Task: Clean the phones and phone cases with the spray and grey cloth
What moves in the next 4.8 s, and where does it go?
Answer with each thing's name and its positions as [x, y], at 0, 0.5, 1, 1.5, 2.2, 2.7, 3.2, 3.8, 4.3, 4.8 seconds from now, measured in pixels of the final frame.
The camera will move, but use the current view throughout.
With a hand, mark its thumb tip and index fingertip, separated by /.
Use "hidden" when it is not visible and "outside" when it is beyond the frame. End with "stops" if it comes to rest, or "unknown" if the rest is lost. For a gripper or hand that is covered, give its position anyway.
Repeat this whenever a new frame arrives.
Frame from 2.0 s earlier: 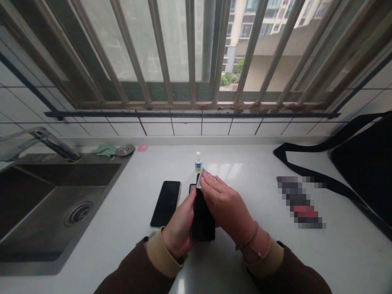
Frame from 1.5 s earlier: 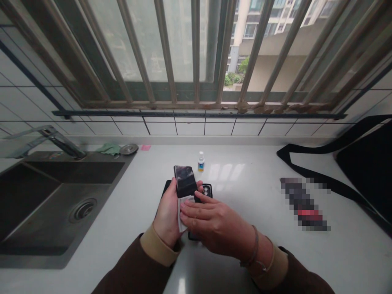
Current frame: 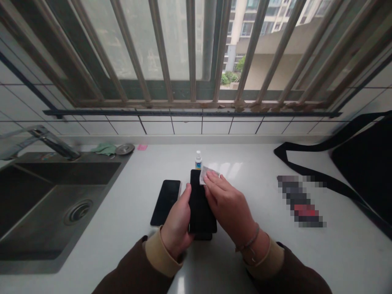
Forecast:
grey smartphone with barcode sticker: [202, 203] [178, 187] [194, 193] [193, 192] [209, 214] [197, 193] [192, 200] [185, 209] [197, 225] [193, 215]
grey cleaning cloth: [206, 175] [188, 193] [199, 182] [194, 191] [211, 176] [206, 175] [181, 206] [180, 211] [195, 185] [200, 182]
left hand: [192, 185]/[204, 180] [168, 180]/[184, 174] [184, 181]/[199, 177] [186, 182]/[205, 180] [205, 190]/[224, 204] [184, 182]/[200, 179] unknown
right hand: [207, 188]/[200, 177] [197, 204]/[186, 196] [205, 192]/[195, 184] [198, 202]/[189, 194] [218, 178]/[210, 174] [210, 186]/[202, 175] [191, 217]/[180, 204] [187, 223]/[175, 215] [199, 199]/[190, 189] [203, 195]/[193, 185]

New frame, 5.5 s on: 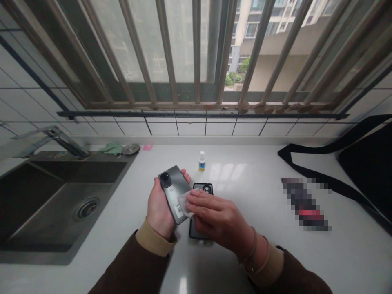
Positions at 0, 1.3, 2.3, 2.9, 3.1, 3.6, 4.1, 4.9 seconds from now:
grey smartphone with barcode sticker: [178, 194] [184, 202] [165, 191] [203, 212] [188, 201] [171, 188] [185, 195] [219, 175]
grey cleaning cloth: [187, 203] [194, 189] [191, 210] [194, 193] [183, 200] [217, 182] [233, 179] [233, 179]
left hand: [161, 177]/[182, 171] [168, 176]/[190, 176] [164, 205]/[153, 171] [188, 187]/[190, 171] [161, 179]/[183, 167] [143, 168]/[165, 165] [167, 167]/[176, 173] [191, 189]/[187, 187]
right hand: [194, 218]/[183, 210] [199, 198]/[191, 187] [191, 203]/[190, 213] [208, 213]/[196, 199] [197, 225]/[178, 215] [222, 175]/[219, 185] [220, 176]/[209, 177] [231, 168]/[206, 175]

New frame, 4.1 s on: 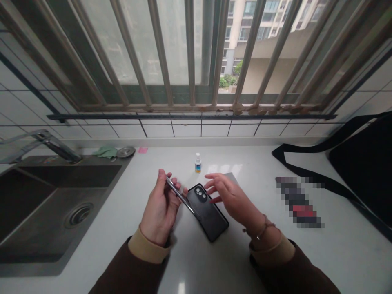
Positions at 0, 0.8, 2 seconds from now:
grey smartphone with barcode sticker: [181, 197] [214, 176] [201, 199]
black phone case: [208, 212] [208, 212] [187, 177]
left hand: [162, 170]/[172, 175] [187, 191]/[184, 189] [181, 173]/[185, 182]
right hand: [216, 177]/[205, 178] [226, 169]/[202, 176] [204, 192]/[200, 176]

